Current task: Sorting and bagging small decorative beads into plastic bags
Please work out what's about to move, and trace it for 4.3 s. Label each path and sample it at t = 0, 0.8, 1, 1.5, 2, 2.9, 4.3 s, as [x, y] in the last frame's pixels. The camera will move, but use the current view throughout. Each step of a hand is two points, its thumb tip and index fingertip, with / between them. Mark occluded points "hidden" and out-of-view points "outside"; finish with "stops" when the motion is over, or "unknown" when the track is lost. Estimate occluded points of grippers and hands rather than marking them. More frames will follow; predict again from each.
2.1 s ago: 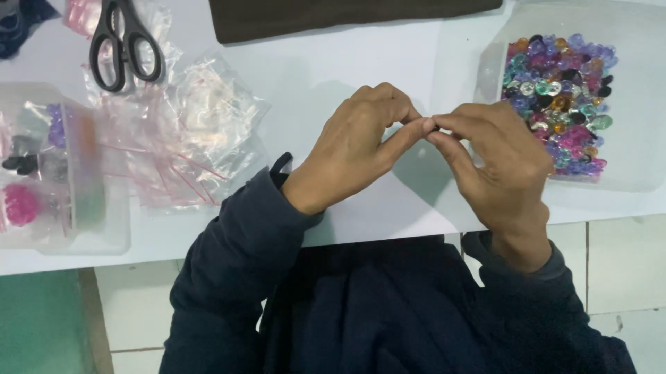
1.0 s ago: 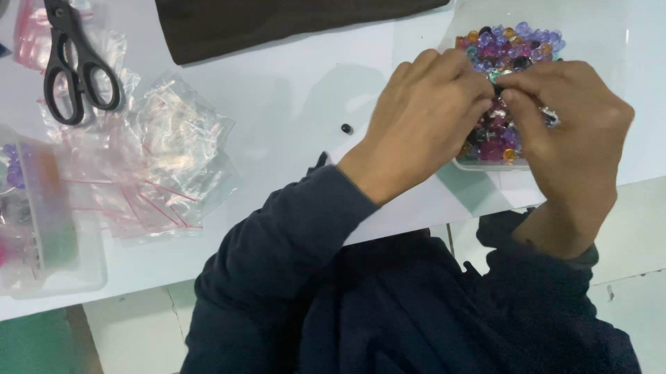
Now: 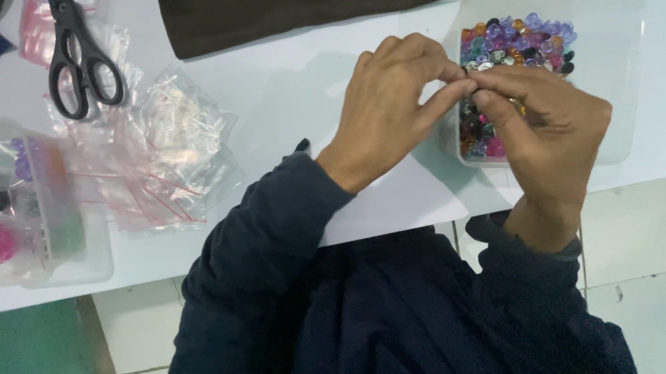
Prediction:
black bead: [471, 85] [356, 111] stops
black bead: hidden hidden hidden hidden hidden [381, 108] [366, 115]
left hand: [469, 85]/[461, 81] [343, 113]/[348, 102] [342, 114]/[346, 103] [445, 102]/[452, 92] [466, 110]/[464, 121] [355, 117]/[365, 112] [462, 61]/[465, 70]
right hand: [476, 88]/[478, 76] [361, 131]/[347, 104] [360, 132]/[346, 102] [471, 106]/[463, 96] [490, 128]/[489, 115] [380, 113]/[373, 104] [499, 89]/[488, 84]

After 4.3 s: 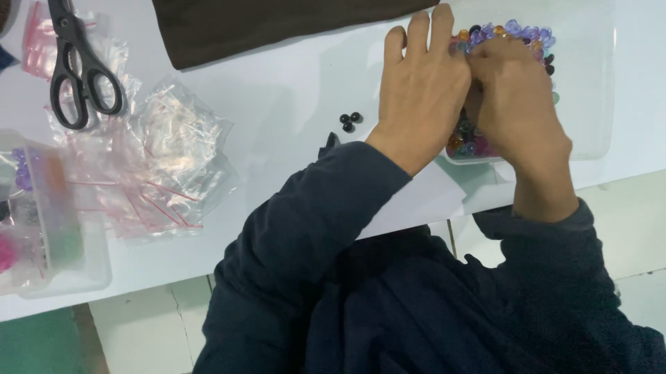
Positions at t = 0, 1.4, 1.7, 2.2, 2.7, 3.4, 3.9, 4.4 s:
black bead: hidden hidden hidden hidden hidden hidden [432, 98] [360, 117]
left hand: [443, 65]/[446, 73] [342, 122]/[338, 97] [345, 137]/[334, 110] [346, 135]/[334, 111] [480, 96]/[476, 94] [457, 84]/[472, 83] [428, 104]/[416, 107] [355, 142]/[344, 108]
right hand: [480, 91]/[470, 86] [351, 108]/[347, 100] [352, 109]/[347, 105] [356, 119]/[347, 96] [529, 68]/[519, 55] [516, 94]/[496, 81] [435, 102]/[432, 93] [367, 116]/[360, 110]

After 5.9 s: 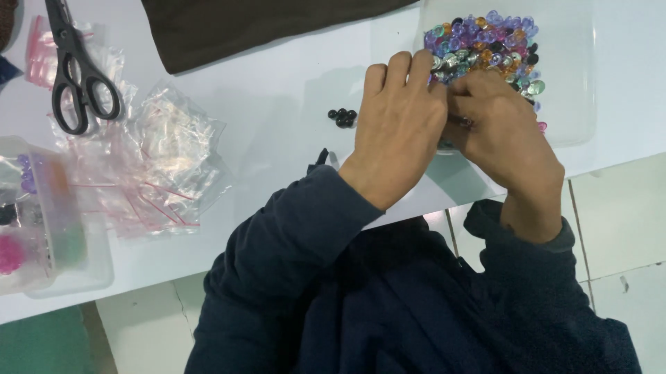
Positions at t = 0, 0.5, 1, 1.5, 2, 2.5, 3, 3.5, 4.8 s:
black bead: hidden [428, 108] [333, 107] [345, 111] hidden hidden hidden hidden hidden
left hand: [423, 101]/[427, 105] [424, 115]/[424, 96] [331, 120]/[327, 95] [343, 131]/[334, 111] [340, 129]/[333, 105] [481, 97]/[486, 75] [461, 83]/[481, 68] [433, 78]/[486, 33] [429, 98]/[425, 93]
right hand: [440, 123]/[443, 110] [433, 107]/[434, 103] [336, 103]/[335, 100] [349, 105]/[344, 103] [371, 117]/[340, 93] [571, 52]/[536, 16] [524, 90]/[501, 64] [508, 72]/[485, 34] [436, 94]/[436, 83]

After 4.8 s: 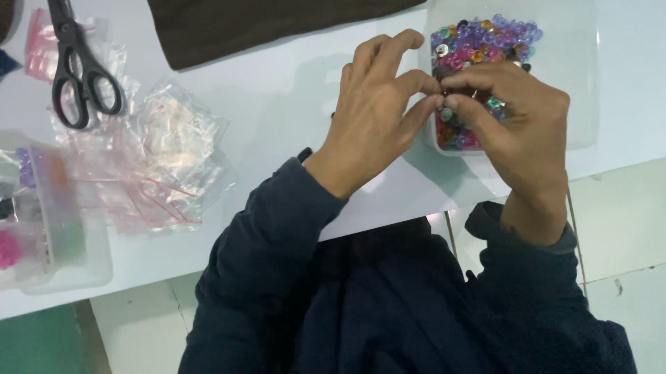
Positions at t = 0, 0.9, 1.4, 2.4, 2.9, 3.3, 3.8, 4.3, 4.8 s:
black bead: [444, 93] [343, 111] hidden hidden hidden hidden hidden hidden hidden
black bead: hidden hidden hidden hidden hidden [379, 126] [354, 126] [351, 125] hidden
left hand: [438, 98]/[433, 93] [349, 133]/[340, 103] [465, 93]/[473, 80] [479, 85]/[491, 79] [514, 76]/[534, 58] [375, 127]/[388, 111] [352, 144]/[340, 97] [346, 138]/[338, 101] [346, 138]/[339, 104]
right hand: [446, 94]/[446, 83] [354, 106]/[349, 98] [540, 70]/[516, 50] [534, 58]/[535, 69] [519, 74]/[517, 65] [385, 128]/[383, 118] [360, 129]/[361, 126] [357, 125]/[352, 100] [349, 125]/[349, 99]

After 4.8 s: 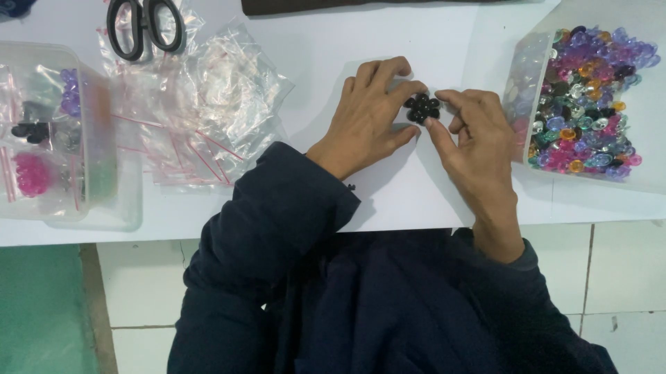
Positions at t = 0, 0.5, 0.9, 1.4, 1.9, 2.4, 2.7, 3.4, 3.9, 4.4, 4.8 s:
black bead: hidden hidden hidden hidden hidden hidden hidden [569, 110] [439, 110] [433, 124] [430, 133]
left hand: [416, 131]/[421, 93] [416, 130]/[421, 94] [415, 130]/[420, 95] [415, 130]/[422, 95] [565, 116]/[594, 102] [582, 97]/[586, 101] [577, 110]/[586, 102] [553, 119]/[550, 113] [425, 111]/[440, 100] [391, 116]/[404, 99] [439, 96]/[469, 81]
right hand: [430, 119]/[439, 91] [423, 120]/[430, 97] [423, 117]/[427, 94] [424, 118]/[430, 93] [639, 157]/[623, 137] [639, 115]/[620, 122] [636, 113]/[621, 84] [609, 119]/[599, 100] [446, 117]/[449, 104] [414, 111]/[411, 101] [487, 137]/[486, 121]

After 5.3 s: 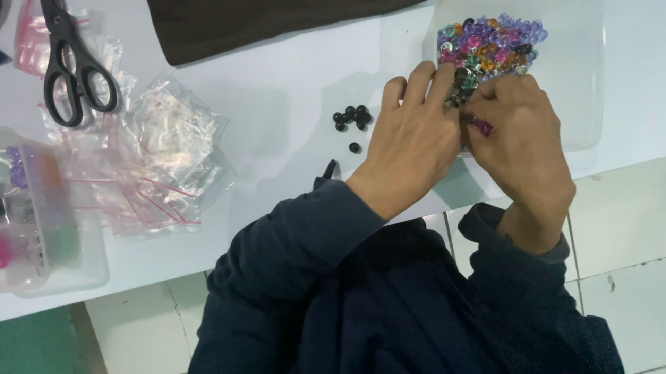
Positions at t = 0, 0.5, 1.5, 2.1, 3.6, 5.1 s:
black bead: hidden [394, 141] [359, 124] [356, 125] hidden hidden
small clear zip bag: hidden hidden hidden hidden [130, 211] [309, 185]
left hand: [440, 125]/[441, 127] [353, 127]/[361, 95] [346, 141]/[331, 110] [337, 140]/[333, 115] [116, 206]/[103, 201] [298, 195]/[293, 188]
right hand: [479, 118]/[464, 119] [397, 146]/[403, 130] [354, 140]/[342, 105] [346, 136]/[339, 110] [167, 151]/[170, 148] [313, 173]/[317, 172]

